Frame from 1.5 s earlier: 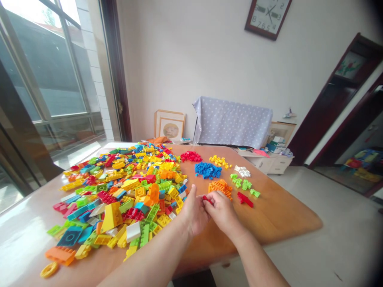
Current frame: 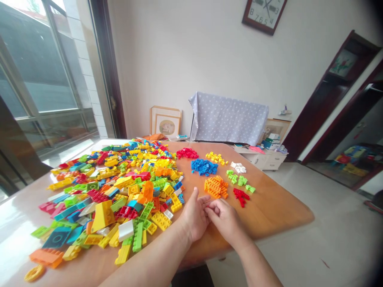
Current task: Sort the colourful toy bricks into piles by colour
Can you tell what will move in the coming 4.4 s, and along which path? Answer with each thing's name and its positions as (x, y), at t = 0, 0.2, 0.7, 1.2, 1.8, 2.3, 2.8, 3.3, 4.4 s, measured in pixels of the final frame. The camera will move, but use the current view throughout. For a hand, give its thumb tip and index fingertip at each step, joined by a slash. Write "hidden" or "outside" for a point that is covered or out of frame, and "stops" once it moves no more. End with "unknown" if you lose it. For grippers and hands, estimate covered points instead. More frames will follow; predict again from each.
left hand: (196, 188)/(211, 197) (196, 188)/(211, 197) (197, 188)/(211, 198) (208, 195)/(214, 204) (169, 179)/(172, 183) (148, 178)/(150, 182) (148, 168)/(150, 172) (125, 143)/(132, 149) (121, 187)/(127, 185)
right hand: (210, 209)/(212, 212) (210, 207)/(210, 211) (247, 199)/(246, 201) (249, 199)/(249, 200) (198, 212)/(199, 198) (129, 253)/(120, 217) (127, 222)/(122, 197) (131, 196)/(128, 185) (148, 186)/(145, 187)

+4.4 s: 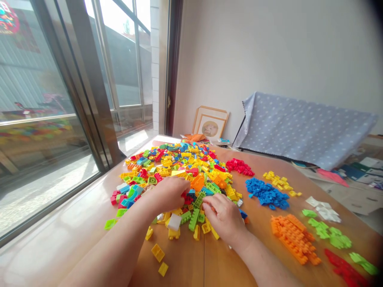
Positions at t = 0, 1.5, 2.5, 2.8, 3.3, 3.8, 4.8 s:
small red toy brick: hidden (215, 189) (243, 167) (248, 163) hidden hidden hidden
left hand: (181, 197)/(186, 196) (213, 187)/(210, 181) (185, 180)/(184, 182) (181, 163)/(179, 163) (191, 184)/(193, 178) (191, 187)/(195, 181) (195, 188)/(191, 184)
right hand: (207, 204)/(203, 204) (217, 193)/(217, 186) (245, 167)/(243, 166) (248, 164)/(247, 162) (248, 165)/(249, 166) (230, 161)/(227, 163) (199, 180)/(193, 176)

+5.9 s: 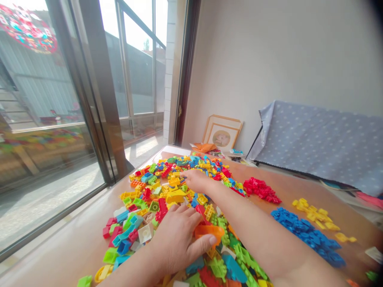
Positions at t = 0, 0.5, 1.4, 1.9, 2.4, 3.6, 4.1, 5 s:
left hand: (216, 239)/(201, 234) (217, 240)/(201, 234) (217, 238)/(201, 234) (217, 236)/(203, 232) (215, 233)/(204, 231) (215, 232)/(203, 232) (215, 232)/(204, 232) (210, 225)/(206, 214)
right hand: (187, 182)/(180, 179) (191, 188)/(185, 183) (200, 196)/(197, 194) (206, 185)/(206, 183) (193, 191)/(190, 192) (185, 189)/(181, 190) (183, 189)/(182, 190) (214, 210)/(214, 206)

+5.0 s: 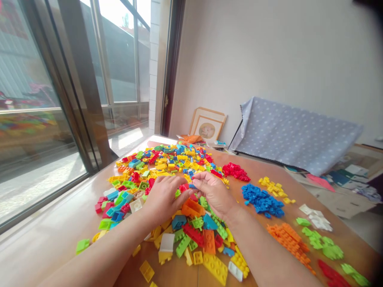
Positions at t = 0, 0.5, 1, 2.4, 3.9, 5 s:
thin blue toy brick: (193, 187) (218, 206) (227, 205) (226, 211) (229, 217) (263, 240)
left hand: (191, 192)/(188, 187) (211, 211)/(211, 204) (224, 210)/(217, 204) (223, 218)/(219, 208) (223, 218)/(220, 217) (212, 201)/(209, 200)
right hand: (194, 180)/(195, 179) (230, 202)/(228, 199) outside/(345, 284) outside (256, 252)/(249, 234) (270, 248)/(274, 260)

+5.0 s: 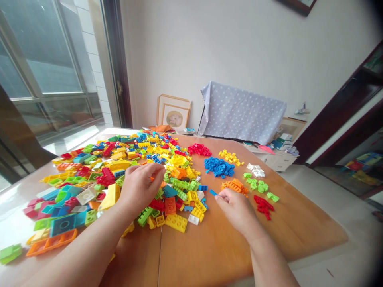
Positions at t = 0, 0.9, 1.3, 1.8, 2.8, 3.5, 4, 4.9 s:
thin blue toy brick: (213, 193) (204, 188) (204, 186) (209, 187) (192, 183) (196, 180) (194, 181) hidden
small blue toy brick: (203, 188) (201, 189) (202, 186) (203, 184) (191, 184) hidden hidden hidden
left hand: (165, 171)/(164, 173) (164, 172)/(163, 175) (165, 172)/(163, 175) (165, 172)/(164, 175) (182, 192)/(181, 177) (154, 169)/(154, 170) (153, 159)/(153, 158) (128, 139)/(128, 140)
right hand: (217, 197)/(221, 204) (209, 189)/(207, 189) (207, 191)/(203, 186) (204, 188)/(204, 188) (195, 184)/(194, 184) (199, 179)/(197, 175) (194, 184)/(190, 174) (183, 202)/(178, 197)

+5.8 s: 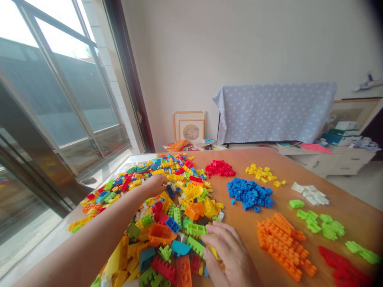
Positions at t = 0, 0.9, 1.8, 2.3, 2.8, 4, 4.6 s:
little blue toy brick: hidden hidden (197, 180) (238, 185) (239, 182) hidden hidden
left hand: (166, 188)/(167, 188) (179, 192)/(180, 189) (200, 182)/(200, 180) (244, 192)/(241, 189) (244, 186)/(237, 185) (180, 173)/(180, 171) (172, 196)/(176, 193)
right hand: (210, 253)/(202, 241) (216, 248)/(206, 241) (220, 242)/(211, 235) (227, 241)/(218, 236) (227, 242)/(218, 237) (217, 242)/(213, 236) (218, 244)/(214, 237)

